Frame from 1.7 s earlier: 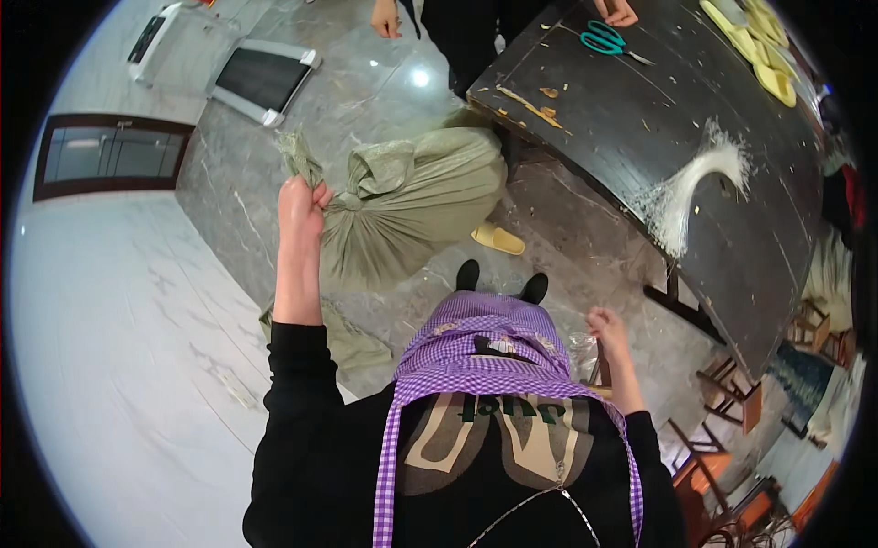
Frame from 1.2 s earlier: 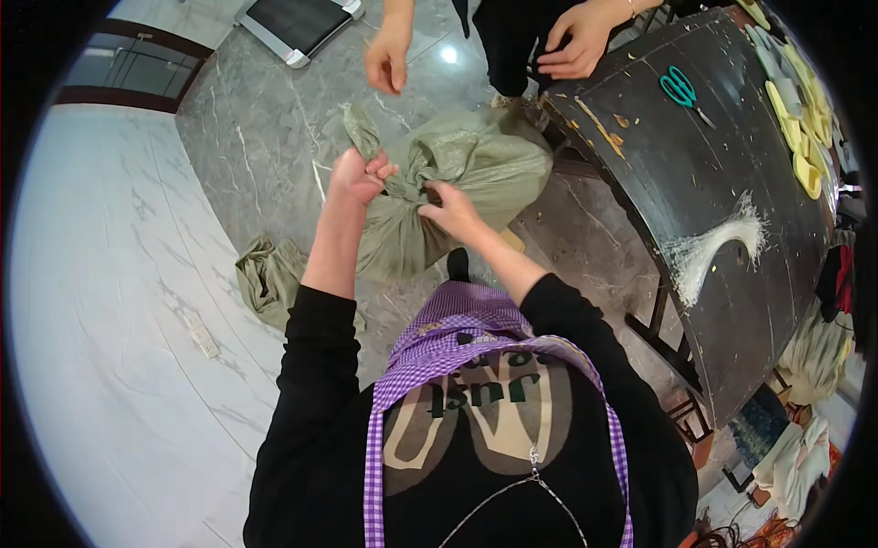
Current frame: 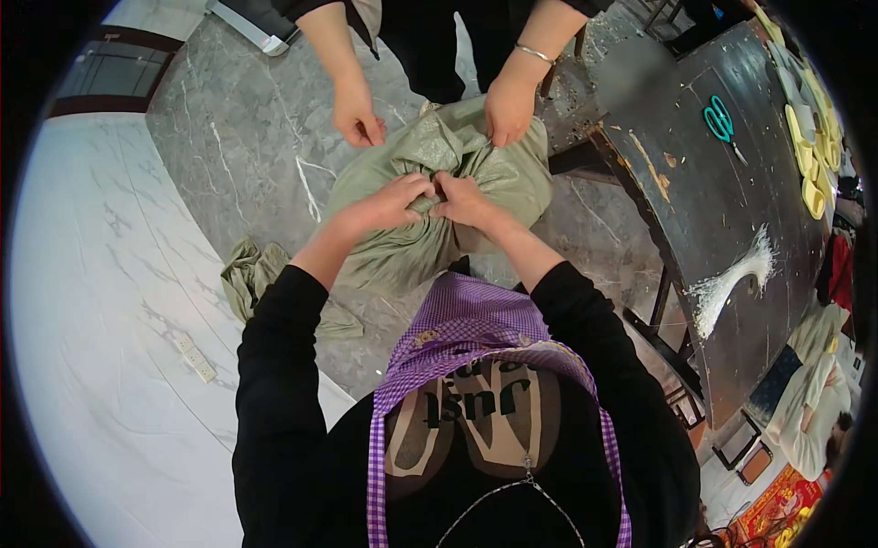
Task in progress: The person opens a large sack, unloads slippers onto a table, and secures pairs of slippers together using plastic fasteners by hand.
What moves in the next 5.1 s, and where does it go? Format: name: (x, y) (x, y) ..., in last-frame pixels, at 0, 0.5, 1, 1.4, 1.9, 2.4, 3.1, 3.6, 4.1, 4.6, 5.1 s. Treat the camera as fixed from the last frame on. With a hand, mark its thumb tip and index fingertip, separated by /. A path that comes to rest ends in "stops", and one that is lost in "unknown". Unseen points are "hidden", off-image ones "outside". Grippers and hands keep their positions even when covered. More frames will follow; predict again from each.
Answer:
large green woven sack: (439, 199) (428, 188) (422, 185) (429, 182) (425, 178) (419, 181) (417, 177) (424, 182) (424, 184) stops
left hand: (415, 215)/(430, 194) (409, 213)/(416, 198) (407, 204)/(417, 193) (409, 209)/(423, 197) (410, 219)/(415, 204) (406, 207)/(419, 198) (399, 207)/(406, 196) (398, 218)/(402, 205) (399, 203)/(399, 188) (399, 194)/(396, 180) (400, 196)/(400, 180)
right hand: (432, 212)/(435, 188) (431, 206)/(432, 192) (428, 202)/(428, 188) (442, 203)/(441, 192) (444, 205)/(440, 197) (435, 197)/(434, 188) (438, 191)/(430, 178) (461, 190)/(462, 182) (466, 177)/(470, 169) (455, 195)/(458, 188) (467, 194)/(469, 186)

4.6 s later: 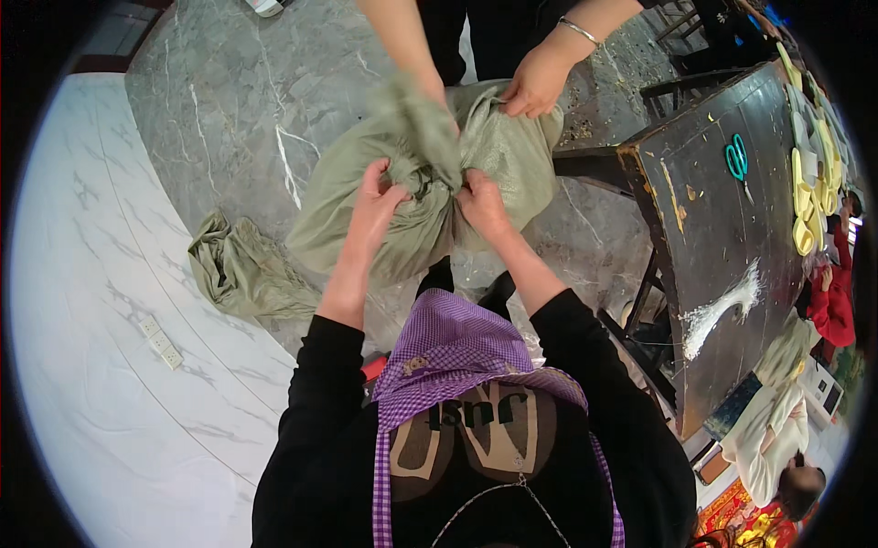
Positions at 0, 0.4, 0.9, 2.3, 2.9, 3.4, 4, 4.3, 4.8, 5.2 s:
large green woven sack: (425, 185) (425, 183) (407, 179) (460, 189) (464, 179) (489, 156) stops
bunch of light grey slippers: hidden hidden hidden hidden (461, 148) (474, 141) (470, 146) (473, 174) (377, 275) (405, 322)
light grey slipper: hidden hidden hidden hidden hidden (536, 137) (519, 138) (520, 175) (416, 188) (486, 279)
light grey slipper: hidden hidden hidden hidden hidden hidden hidden hidden (391, 192) (461, 279)
left hand: (399, 186)/(397, 169) (394, 185)/(396, 167) (261, 149)/(265, 143) (343, 251)/(328, 253) (468, 176)/(448, 155) (481, 152)/(444, 132) (467, 144)/(447, 122) (464, 176)/(449, 143) (359, 292)/(333, 242) (389, 359)/(361, 305)
right hand: (458, 192)/(462, 184) (473, 192)/(475, 184) (529, 209)/(529, 202) (510, 296)/(517, 295) (519, 243)/(527, 241) (502, 170)/(529, 156) (498, 170)/(534, 157) (509, 194)/(524, 178) (444, 271)/(462, 224) (490, 342)/(515, 298)

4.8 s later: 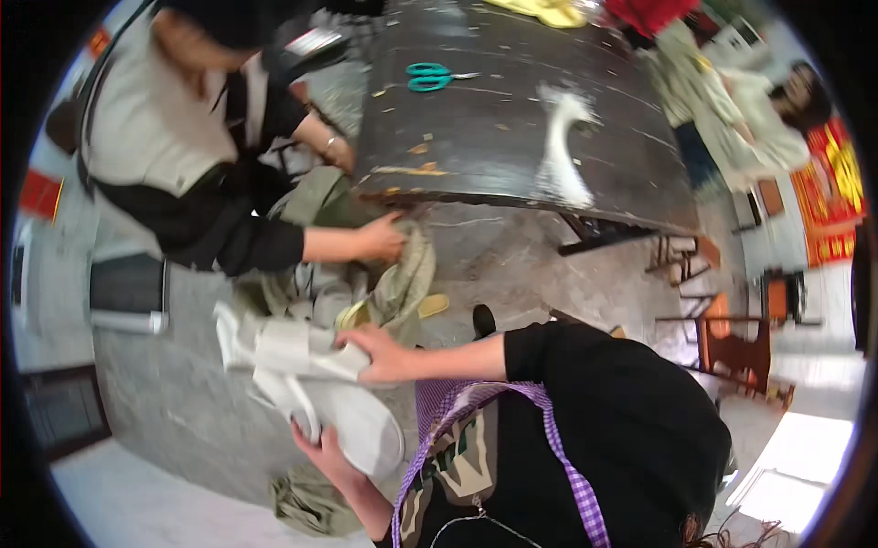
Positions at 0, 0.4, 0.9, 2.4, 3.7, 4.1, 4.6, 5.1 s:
bunch of light grey slippers: (336, 411) (376, 420) (497, 385) (604, 67) (618, 66) stops
light grey slipper: (299, 349) (362, 357) (496, 303) (679, 155) (667, 143) (645, 135) (655, 139) (713, 149)
light grey slipper: (291, 364) (329, 372) (439, 325) (653, 166) (642, 159) (626, 155) (638, 157) (639, 156)
left hand: (329, 428)/(297, 416) (371, 448)/(329, 433) (482, 414)/(430, 397) (584, 64)/(574, 39) (616, 160)/(602, 143) (600, 152)/(591, 133) (606, 145)/(608, 131) (617, 117)/(617, 104)
right hand: (364, 372)/(342, 339) (419, 381)/(393, 346) (526, 346)/(511, 302) (665, 179)/(676, 161) (664, 148)/(666, 131) (661, 147)/(662, 143) (674, 152)/(671, 150) (727, 155)/(724, 151)

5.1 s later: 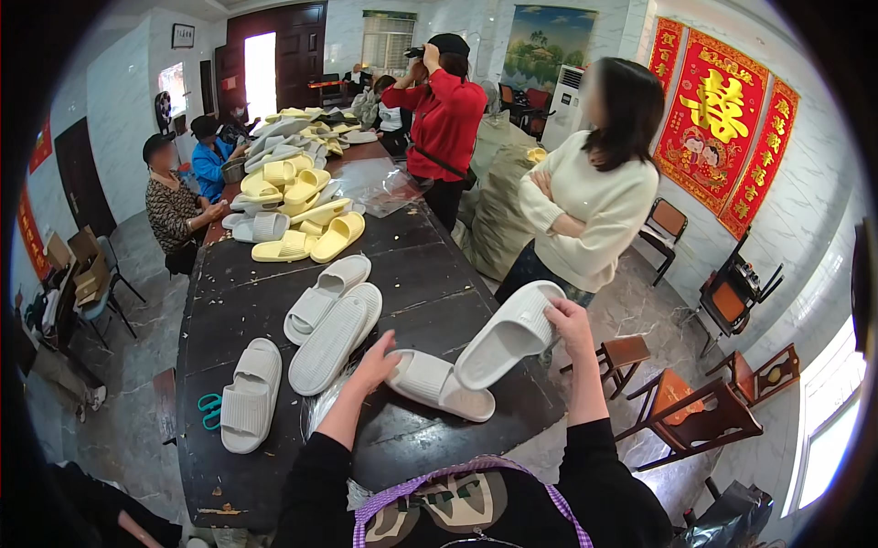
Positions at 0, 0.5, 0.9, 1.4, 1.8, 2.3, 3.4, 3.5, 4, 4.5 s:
light grey slipper: (510, 334) (423, 408) (410, 446) (414, 427) (405, 417) stops
light grey slipper: (439, 385) (451, 394) (451, 394) (451, 394) (422, 374) (433, 372) (447, 384) stops
left hand: (394, 359)/(393, 338) (372, 319)/(355, 271) unknown
right hand: (546, 311)/(542, 304) (427, 376)/(423, 366) (398, 408)/(394, 402) (401, 398)/(397, 391) (451, 363)/(445, 354) (455, 393)/(456, 375) (439, 410)/(436, 401) (437, 410)/(433, 402) (443, 408)/(439, 402) (370, 432)/(368, 439)

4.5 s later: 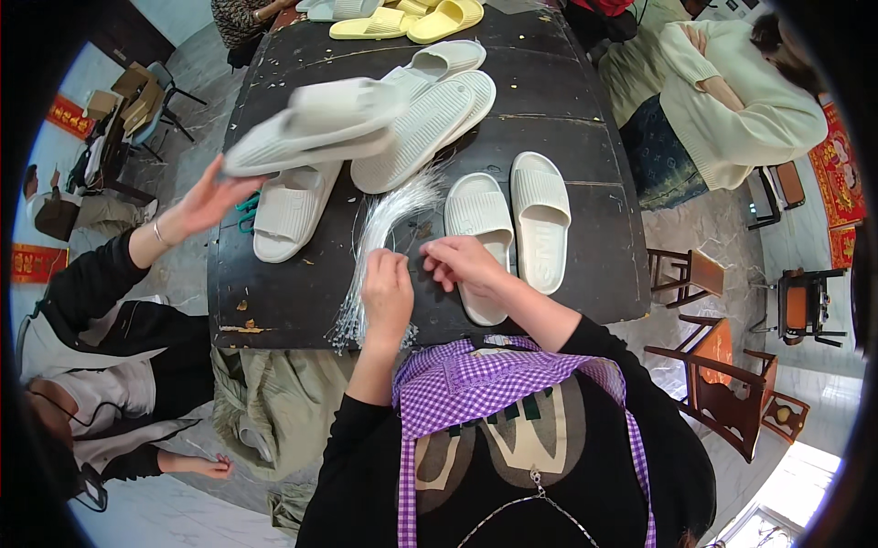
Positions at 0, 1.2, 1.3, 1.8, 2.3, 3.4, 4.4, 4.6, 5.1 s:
thin clear plastic fastener: (412, 255) (426, 258) (429, 255) (441, 241) (452, 231) (421, 197) (473, 230) (457, 232) (528, 237)
left hand: (400, 261)/(399, 261) (409, 277)/(411, 273) (407, 277)/(407, 274) (389, 277)/(389, 275) (397, 263)/(390, 246) (410, 204)/(414, 202) (415, 246)/(415, 238) (447, 223)/(452, 219) (388, 241)/(385, 242)
right hand: (431, 249)/(425, 256) (443, 231)/(441, 237) (450, 224)/(447, 231) (496, 206)/(490, 211) (485, 199)/(481, 204) (443, 203)/(432, 198) (503, 206)/(499, 223) (457, 243)/(459, 259) (543, 216)/(535, 228)

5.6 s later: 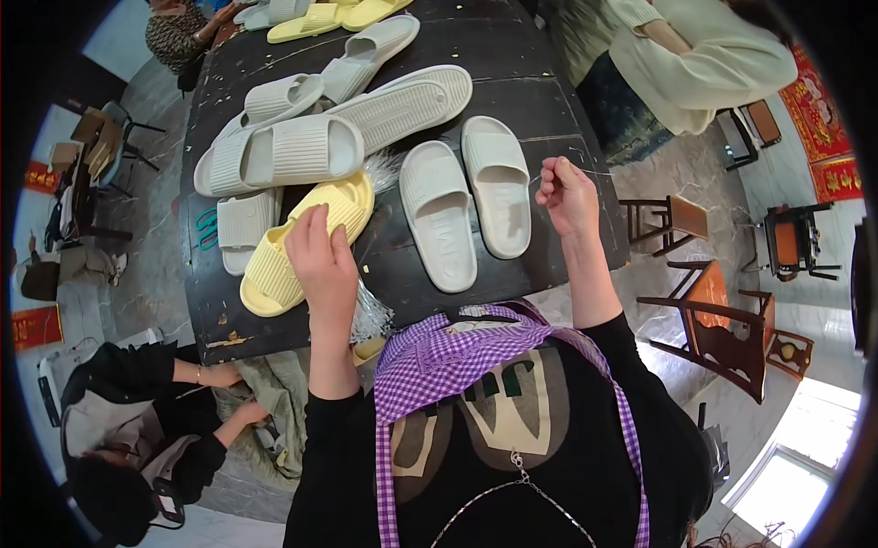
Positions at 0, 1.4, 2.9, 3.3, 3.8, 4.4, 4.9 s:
light grey slipper: (497, 186) (497, 186) (500, 187) (503, 199) (499, 211) (508, 227) (496, 228)
thin clear plastic fastener: (540, 174) (498, 238) (502, 166) (499, 156) (492, 178) (522, 200) (497, 192)
left hand: (339, 228)/(328, 209) (487, 242)/(495, 246) (487, 190)/(493, 189) (494, 195)/(497, 192) (473, 206)/(482, 212) (523, 232)/(526, 240) (491, 235)/(497, 243)
right hand: (559, 157)/(544, 164) (497, 226)/(505, 238) (510, 138)/(511, 139) (501, 144)/(514, 151) (497, 152)/(501, 150) (521, 172)/(522, 170) (503, 171)/(506, 171)

